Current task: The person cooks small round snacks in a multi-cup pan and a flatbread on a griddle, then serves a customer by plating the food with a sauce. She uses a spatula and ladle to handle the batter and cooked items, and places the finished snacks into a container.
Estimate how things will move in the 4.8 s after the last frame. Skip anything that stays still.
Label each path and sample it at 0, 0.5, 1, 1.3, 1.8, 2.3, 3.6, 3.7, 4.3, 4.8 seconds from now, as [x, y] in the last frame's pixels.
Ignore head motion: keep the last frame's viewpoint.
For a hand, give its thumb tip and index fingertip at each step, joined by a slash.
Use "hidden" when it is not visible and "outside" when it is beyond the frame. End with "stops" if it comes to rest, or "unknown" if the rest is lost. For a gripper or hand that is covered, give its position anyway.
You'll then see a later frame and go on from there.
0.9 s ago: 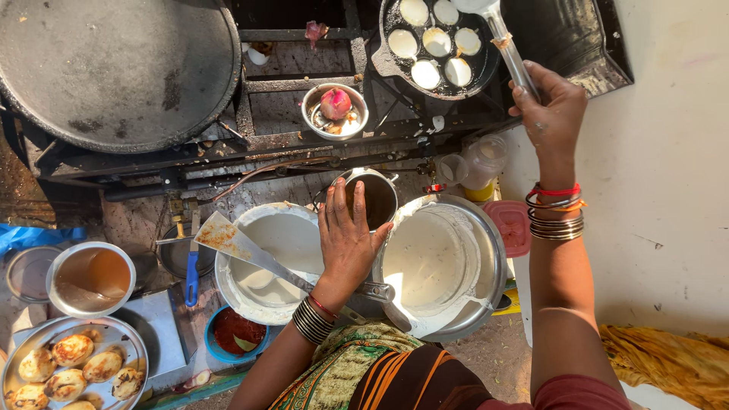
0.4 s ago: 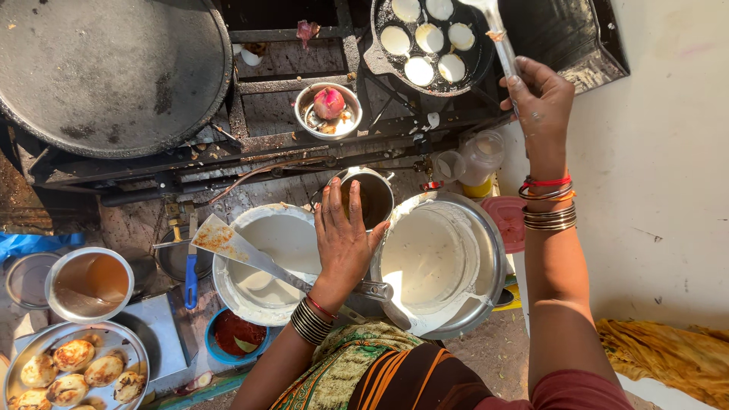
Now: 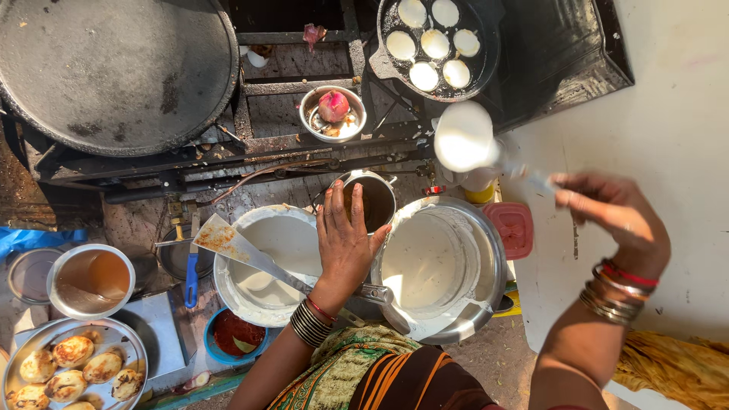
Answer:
steel batter ladle: [497, 157] [454, 247] stops
round steel plate lid: hidden hidden hidden hidden outside outside [449, 38] [444, 38] [425, 41] [425, 41]
left hand: [391, 229]/[357, 185] [390, 227]/[355, 185] [398, 229]/[363, 185] [397, 228]/[361, 185] [397, 229]/[361, 186] [390, 229]/[354, 187] [393, 228]/[356, 187] [393, 228]/[356, 187] [391, 229]/[356, 187] [356, 246]/[334, 223]
right hand: [557, 195]/[550, 183] [484, 140]/[484, 136] outside outside outside outside/[495, 10] [428, 102]/[427, 101] [417, 102]/[415, 100] [399, 118]/[410, 109] [398, 165]/[410, 188]

